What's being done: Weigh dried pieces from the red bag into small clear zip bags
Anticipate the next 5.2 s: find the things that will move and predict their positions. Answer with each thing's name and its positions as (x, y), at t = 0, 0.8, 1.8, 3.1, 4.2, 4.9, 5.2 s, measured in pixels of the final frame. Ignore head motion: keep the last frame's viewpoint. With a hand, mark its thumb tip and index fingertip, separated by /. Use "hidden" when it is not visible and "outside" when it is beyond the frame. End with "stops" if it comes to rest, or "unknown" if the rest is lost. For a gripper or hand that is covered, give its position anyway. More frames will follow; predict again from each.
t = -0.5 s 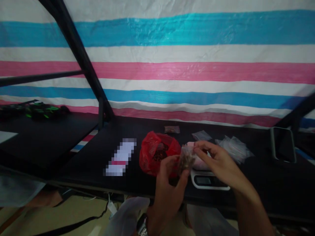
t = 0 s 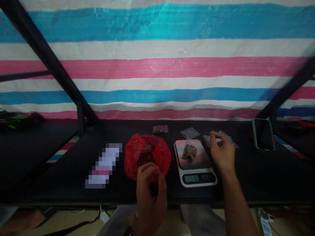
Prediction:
small clear zip bag: (189, 152) (189, 152) (189, 152) (164, 171) (130, 180) (120, 182) (125, 181)
left hand: (159, 172)/(161, 170) (152, 185)/(155, 185) (150, 185)/(151, 184) (156, 159)/(158, 162) (134, 171)/(137, 171) (128, 169)/(135, 169) (137, 168)/(140, 167)
right hand: (211, 135)/(209, 133) (208, 133)/(205, 135) (203, 135)/(202, 138) (163, 160)/(161, 149) (135, 168)/(135, 159) (136, 164)/(138, 153) (140, 165)/(138, 158)

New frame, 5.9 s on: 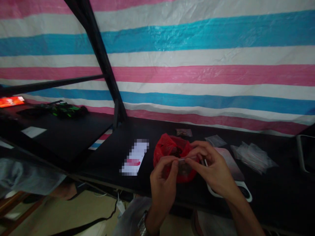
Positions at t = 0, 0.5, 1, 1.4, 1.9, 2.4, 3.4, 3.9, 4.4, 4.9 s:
small clear zip bag: (184, 167) (186, 164) (188, 167) (204, 132) (194, 137) (195, 140) stops
small clear zip bag: (216, 141) (216, 141) (216, 141) hidden hidden hidden (192, 188) (196, 199) (163, 172) (157, 170)
left hand: (177, 160)/(180, 161) (176, 161)/(180, 162) (177, 164)/(181, 164) (163, 165)/(166, 163) (160, 163)/(163, 163) (168, 165)/(171, 165) (202, 197)/(197, 166) (201, 200)/(206, 184) (170, 166)/(167, 158) (163, 167)/(160, 159)
right hand: (185, 158)/(190, 147) (193, 153)/(197, 145) (184, 160)/(180, 148) (214, 124)/(216, 121) (201, 129)/(198, 128) unknown

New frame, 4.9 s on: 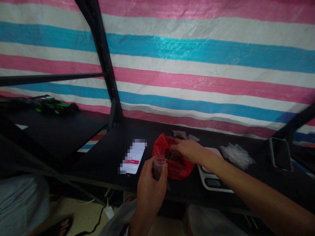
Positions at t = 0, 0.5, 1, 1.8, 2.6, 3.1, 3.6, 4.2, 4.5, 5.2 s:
small clear zip bag: (159, 167) (159, 164) (163, 164) (171, 165) (165, 163) (157, 162) (161, 163) (170, 164) (170, 171) (177, 176)
small clear plastic scoop cup: (169, 153) (171, 156) (172, 150) (180, 151) (184, 150) (172, 151) (175, 155) (172, 153) (177, 153) (179, 155)
right hand: (180, 152)/(170, 152) (175, 155)/(169, 157) (171, 155)/(164, 145) (181, 149)/(181, 144) (181, 152)/(176, 147) (169, 154)/(164, 152) (173, 153)/(171, 151) (175, 157)/(170, 149) (178, 155)/(172, 152) (181, 159)/(174, 157)

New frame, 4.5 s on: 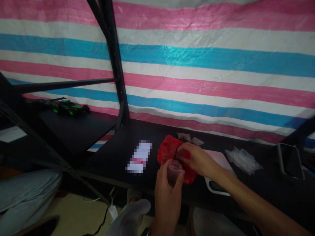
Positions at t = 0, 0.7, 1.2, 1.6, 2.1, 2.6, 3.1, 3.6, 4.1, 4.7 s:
small clear zip bag: (175, 172) (181, 177) (180, 176) (178, 173) (176, 166) (181, 165) (171, 165) (169, 163) (170, 163) (174, 165)
left hand: (180, 171)/(173, 160) (188, 174)/(183, 167) (186, 173)/(181, 166) (186, 170)/(180, 163) (183, 164)/(177, 155) (186, 163)/(180, 152) (177, 163)/(172, 153) (177, 158)/(173, 154) (177, 161)/(172, 152) (180, 164)/(174, 151)
right hand: (183, 156)/(176, 154) (185, 160)/(178, 159) (183, 163)/(177, 159) (181, 167)/(176, 161) (185, 152)/(184, 150) (184, 157)/(180, 148) (184, 154)/(181, 151) (176, 158)/(174, 158) (183, 150)/(182, 150) (179, 157)/(176, 149)

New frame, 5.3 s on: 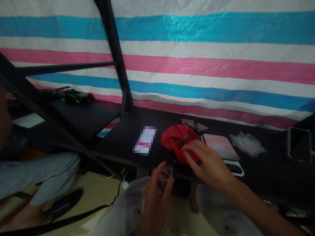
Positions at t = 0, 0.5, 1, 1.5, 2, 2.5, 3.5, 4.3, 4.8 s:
small clear zip bag: (165, 178) (169, 183) (172, 180) (193, 173) (220, 145) (218, 146) (218, 146) (217, 147) (225, 132)
left hand: (170, 174)/(164, 162) (175, 182)/(173, 178) (175, 181)/(174, 176) (194, 174)/(189, 161) (215, 160)/(216, 146) (214, 182)/(227, 183) (214, 172)/(227, 177) (215, 168)/(228, 171) (201, 158)/(207, 154)
right hand: (186, 149)/(180, 149) (181, 165)/(172, 159) (180, 178)/(168, 171) (210, 173)/(203, 164) (227, 137)/(227, 141) (251, 132)/(244, 133) (228, 139)/(224, 139) (226, 139)/(223, 140) (232, 132)/(228, 133)

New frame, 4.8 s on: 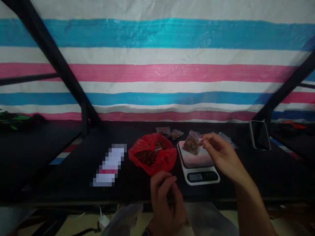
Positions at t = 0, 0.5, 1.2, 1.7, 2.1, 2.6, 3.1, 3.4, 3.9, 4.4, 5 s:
small clear zip bag: (193, 143) (160, 166) (159, 168) (161, 167) (162, 167) (170, 157) (193, 156) (193, 156) (193, 156) (193, 155) (171, 164)
left hand: (169, 182)/(174, 177) (153, 161)/(161, 161) (151, 165)/(156, 164) (154, 163)/(156, 161) (156, 162)/(157, 158) (157, 166)/(156, 154) (161, 166)/(159, 158) (163, 172)/(163, 165) (163, 178)/(165, 171) (164, 171)/(166, 165) (162, 158)/(166, 163)
right hand: (200, 141)/(198, 142) (150, 152)/(150, 153) (151, 153)/(150, 155) (154, 153)/(151, 154) (156, 154)/(153, 155) (177, 149)/(176, 149) (204, 143)/(201, 143) (207, 140)/(204, 142) (202, 141)/(199, 142) (197, 145)/(196, 147) (177, 149)/(178, 145)

